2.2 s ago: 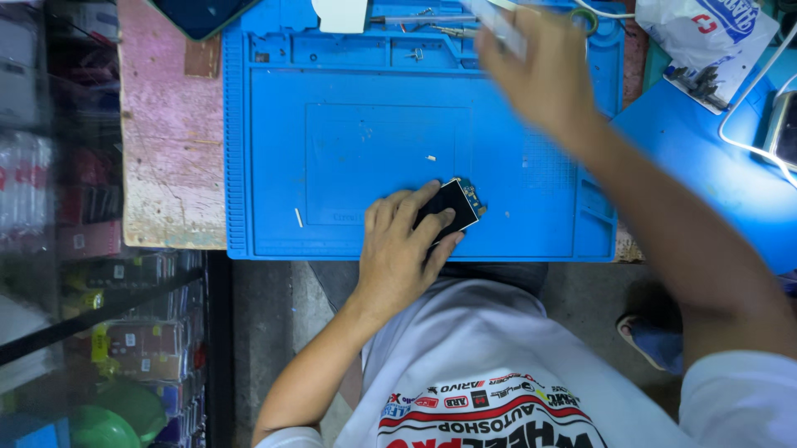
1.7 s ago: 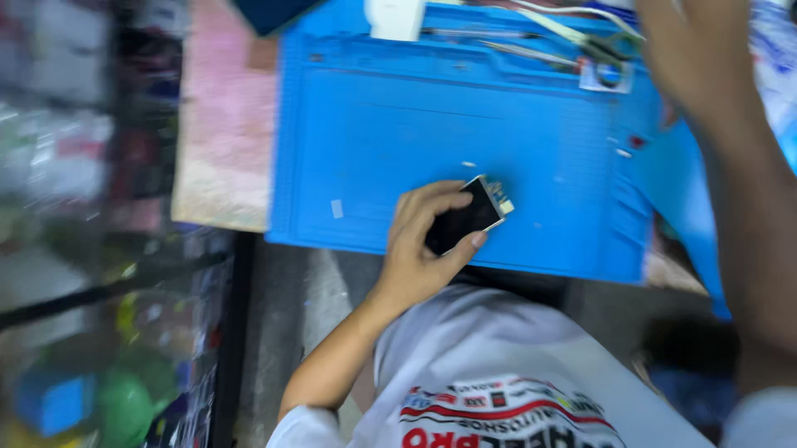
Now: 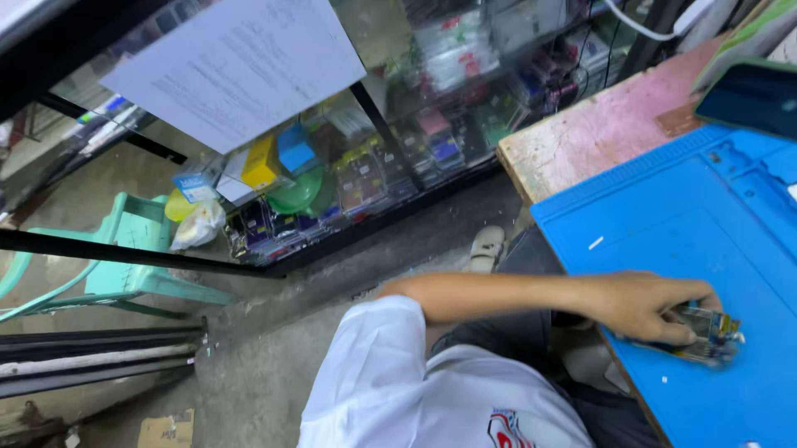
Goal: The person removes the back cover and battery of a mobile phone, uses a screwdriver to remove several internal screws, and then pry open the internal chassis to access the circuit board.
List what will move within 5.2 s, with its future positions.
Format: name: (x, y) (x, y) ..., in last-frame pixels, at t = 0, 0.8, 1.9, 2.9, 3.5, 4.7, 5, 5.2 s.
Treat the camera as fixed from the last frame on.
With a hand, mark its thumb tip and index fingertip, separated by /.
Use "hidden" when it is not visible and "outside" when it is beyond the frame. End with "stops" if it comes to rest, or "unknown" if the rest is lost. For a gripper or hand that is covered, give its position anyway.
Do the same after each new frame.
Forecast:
phone circuit board with screen: (695, 332) (714, 308) (680, 317) stops
silver precision knife: hidden outside (677, 439) (675, 432) (676, 437) stops
left hand: (689, 343)/(715, 320) (689, 344)/(715, 327) (657, 354)/(675, 348) (650, 363)/(675, 348) (654, 356)/(677, 345) (651, 350)/(674, 338) stops

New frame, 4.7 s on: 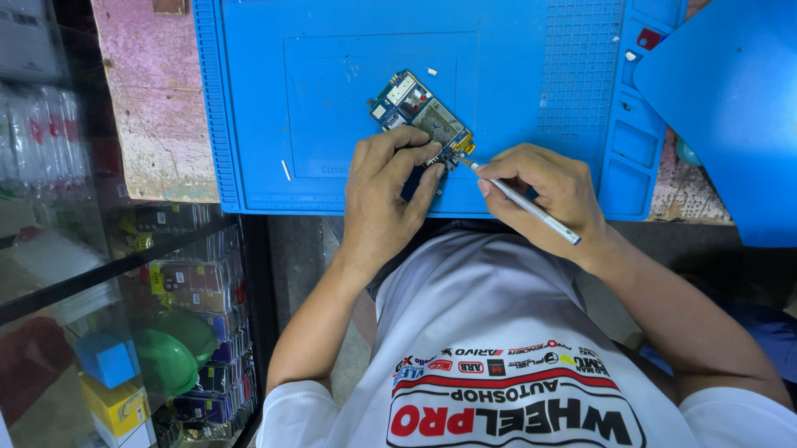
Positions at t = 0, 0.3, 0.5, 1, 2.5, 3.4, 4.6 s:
phone circuit board with screen: (421, 119) (420, 120) (422, 120) (421, 119) (411, 106) (417, 102) (444, 89)
silver precision knife: (519, 200) (520, 200) (524, 201) (509, 159) (465, 105) (478, 210) (598, 130)
left hand: (440, 171)/(436, 146) (439, 170)/(436, 146) (440, 172)/(436, 147) (440, 171)/(435, 148) (434, 163)/(429, 139) (438, 159)/(433, 135) (468, 2)/outside
right hand: (482, 187)/(485, 171) (483, 186)/(488, 173) (485, 185)/(490, 173) (467, 175)/(464, 159) (461, 134)/(459, 132) (466, 190)/(457, 174) (572, 125)/(580, 83)

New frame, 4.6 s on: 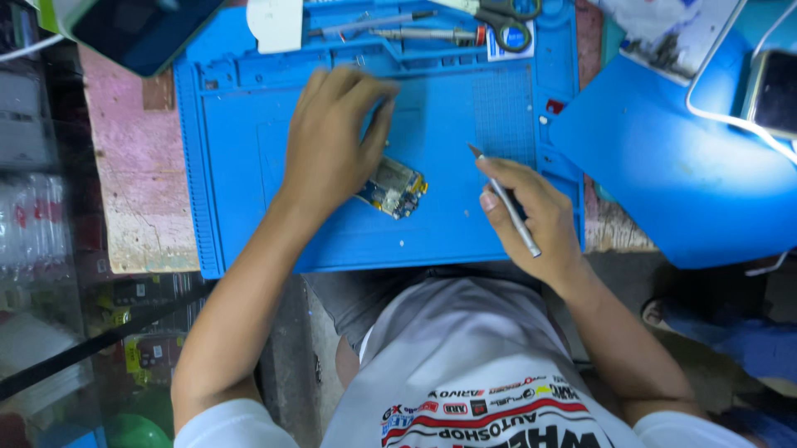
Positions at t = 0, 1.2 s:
left hand: (388, 113)/(392, 98) (365, 92)/(396, 30)

